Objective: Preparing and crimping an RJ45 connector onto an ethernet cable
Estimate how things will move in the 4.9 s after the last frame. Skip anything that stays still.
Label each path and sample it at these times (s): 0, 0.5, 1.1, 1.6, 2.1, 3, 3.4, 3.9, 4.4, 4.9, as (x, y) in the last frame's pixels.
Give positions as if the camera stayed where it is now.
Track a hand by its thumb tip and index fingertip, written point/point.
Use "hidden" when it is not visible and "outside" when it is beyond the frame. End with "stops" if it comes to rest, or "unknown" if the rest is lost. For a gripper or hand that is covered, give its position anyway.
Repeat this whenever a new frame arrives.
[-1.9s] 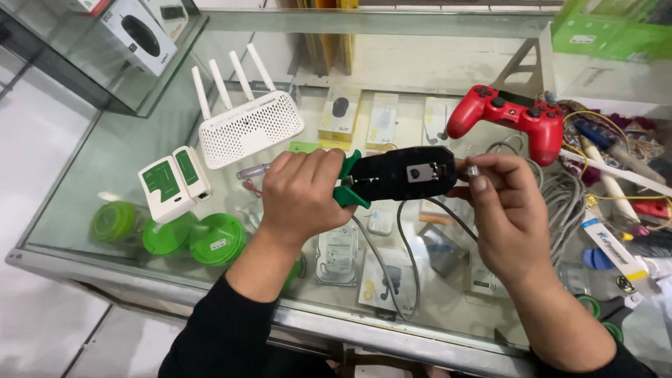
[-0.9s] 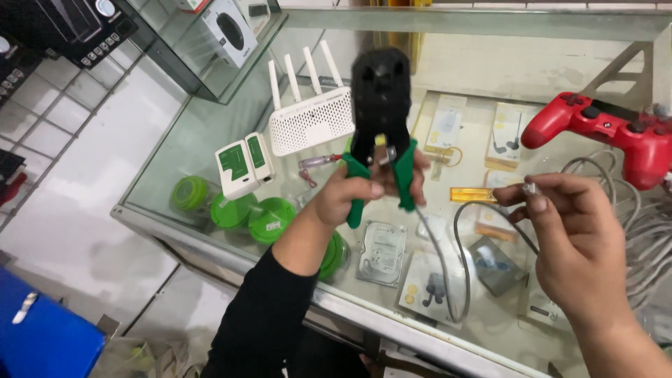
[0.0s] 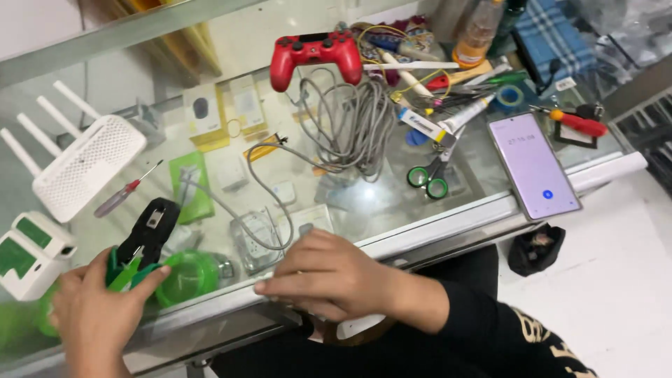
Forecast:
gray ethernet cable with clear plugs: (346, 126) (346, 126) (346, 126) (346, 126) (347, 114) (365, 123) (361, 127) (356, 120) (351, 121) (348, 123)
metal tweezers: (472, 92) (472, 92) (480, 88) (514, 66) (280, 186) (235, 177) (229, 199) (232, 193) (233, 191) (244, 201)
left hand: (165, 268)/(109, 249) (159, 276)/(108, 243) (293, 266)/(290, 250) (297, 265)/(300, 253) (258, 198)/(280, 189) (230, 189)/(240, 168) (229, 209)/(232, 215) (229, 202)/(235, 202) (235, 202)/(239, 203) (245, 217)/(240, 219)
right hand: (288, 301)/(258, 287) (483, 239)/(483, 227) (491, 93)/(493, 80) (548, 62)/(548, 66) (302, 180)/(293, 144) (281, 198)/(274, 189) (270, 191)/(266, 181) (268, 193)/(255, 183) (259, 196)/(243, 179) (262, 210)/(255, 208)

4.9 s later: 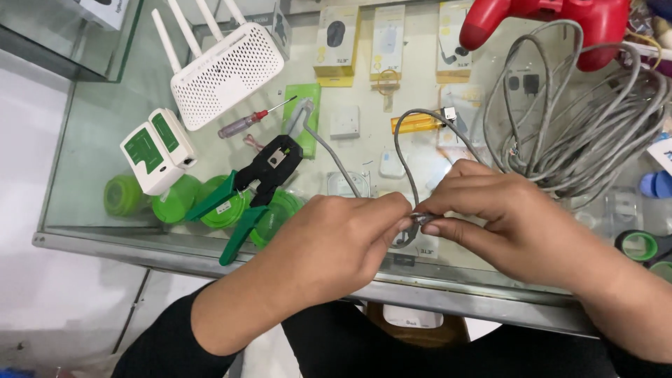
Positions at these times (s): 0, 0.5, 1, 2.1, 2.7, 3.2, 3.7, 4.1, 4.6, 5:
gray ethernet cable with clear plugs: (575, 136) (572, 144) (581, 134) (588, 124) (613, 133) (612, 136) (625, 116) (614, 125) stops
metal tweezers: (412, 216) (429, 233) (429, 184) hidden hidden hidden (447, 180) (465, 205) (468, 190) (471, 174)
left hand: (396, 227)/(390, 229) (384, 221)/(413, 228) (396, 199)/(404, 194) (419, 173)/(441, 175) (395, 182)/(415, 183) (398, 177)/(413, 179) (416, 187)/(418, 190) (430, 204)/(431, 207) (434, 195)/(444, 201) (448, 184)/(448, 188)
right hand: (426, 232)/(413, 221) (459, 227)/(450, 258) (440, 193)/(429, 178) (465, 182)/(488, 212) (433, 192)/(457, 208) (432, 189)/(458, 205) (473, 173)/(488, 193) (471, 192)/(501, 217) (471, 152)/(498, 194) (484, 131)/(498, 174)

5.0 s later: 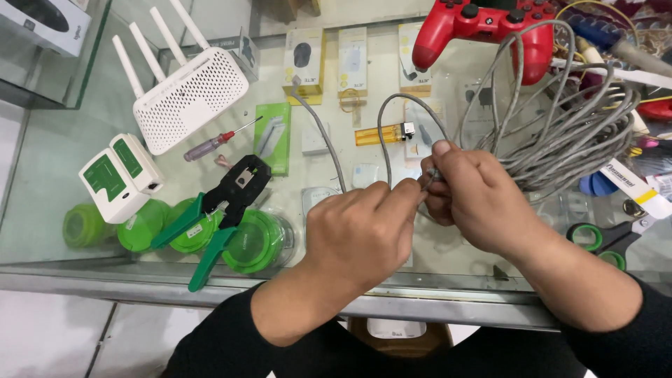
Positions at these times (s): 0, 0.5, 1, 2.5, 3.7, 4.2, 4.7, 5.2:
gray ethernet cable with clear plugs: (554, 131) (566, 131) (560, 128) (536, 117) (562, 120) (558, 115) (561, 114) (569, 114)
metal tweezers: (425, 185) (397, 164) (403, 184) (332, 146) (370, 171) (370, 191) (366, 205) (374, 190)
left hand: (406, 195)/(406, 200) (407, 175)/(396, 189) (440, 191)/(443, 163) (371, 142)/(388, 144) (406, 168)/(409, 152) (410, 179)/(401, 165) (410, 185)/(409, 174) (417, 180)/(423, 168)
right hand: (436, 144)/(451, 183) (455, 125)/(458, 188) (466, 141)/(443, 203) (428, 176)/(429, 157) (419, 175)/(431, 155) (432, 184)/(438, 163) (428, 195)/(453, 183) (432, 184)/(444, 160)

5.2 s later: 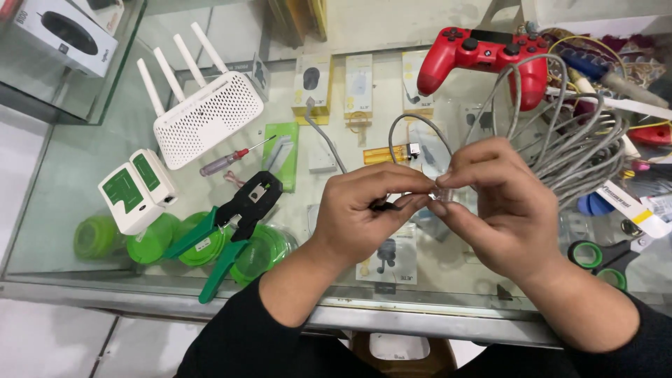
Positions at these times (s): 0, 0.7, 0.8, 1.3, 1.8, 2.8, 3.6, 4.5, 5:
gray ethernet cable with clear plugs: (562, 142) (557, 137) (556, 137) (550, 140) (550, 139) (549, 140) (489, 170) (607, 136) (600, 136)
metal tweezers: (384, 206) (379, 206) (380, 206) (386, 204) (386, 209) (385, 209) hidden (403, 188) (395, 188)
left hand: (424, 197)/(430, 187) (425, 198)/(422, 185) (423, 198)/(422, 188) (417, 203)/(416, 193) (421, 206)/(420, 200) (420, 207)/(419, 200) (313, 83)/(287, 119) (470, 196)/(480, 188) (470, 189)/(475, 181)
right hand: (438, 201)/(449, 180) (431, 196)/(437, 180) (431, 197)/(436, 183) (433, 205)/(439, 186) (432, 212)/(441, 188) (431, 211)/(440, 193) (501, 128)/(536, 124) (477, 204)/(491, 192) (475, 201)/(487, 188)

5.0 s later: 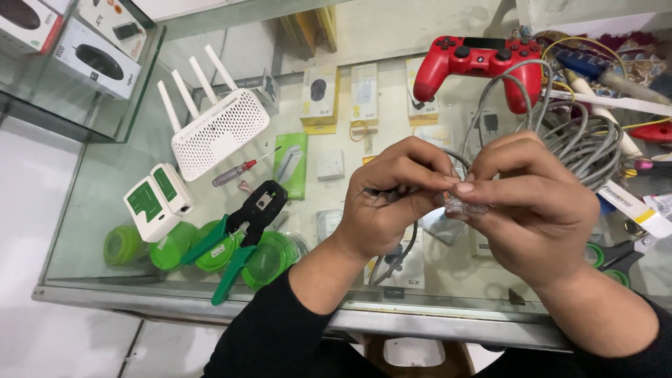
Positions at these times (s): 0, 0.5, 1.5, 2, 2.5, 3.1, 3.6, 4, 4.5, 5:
gray ethernet cable with clear plugs: (562, 142) (561, 141) (566, 137) (564, 138) (566, 139) (564, 138) (565, 139) (563, 139) (563, 137) (521, 129)
metal tweezers: (376, 195) (375, 196) (381, 198) (380, 197) (380, 198) (378, 198) (379, 198) (379, 198) (379, 200) (254, 118)
left hand: (446, 195)/(447, 187) (445, 195)/(446, 186) (444, 199)/(447, 191) (446, 197)/(447, 189) (446, 198)/(447, 190) (445, 199)/(446, 191) (444, 199)/(444, 192) (445, 199)/(446, 191) (445, 200)/(449, 193) (295, 122)/(251, 77)
right hand: (453, 206)/(463, 193) (456, 206)/(464, 193) (450, 215)/(461, 191) (450, 210)/(461, 190) (449, 213)/(461, 192) (451, 214)/(459, 194) (450, 213)/(461, 193) (452, 210)/(461, 192) (456, 214)/(457, 200) (447, 178)/(460, 152)

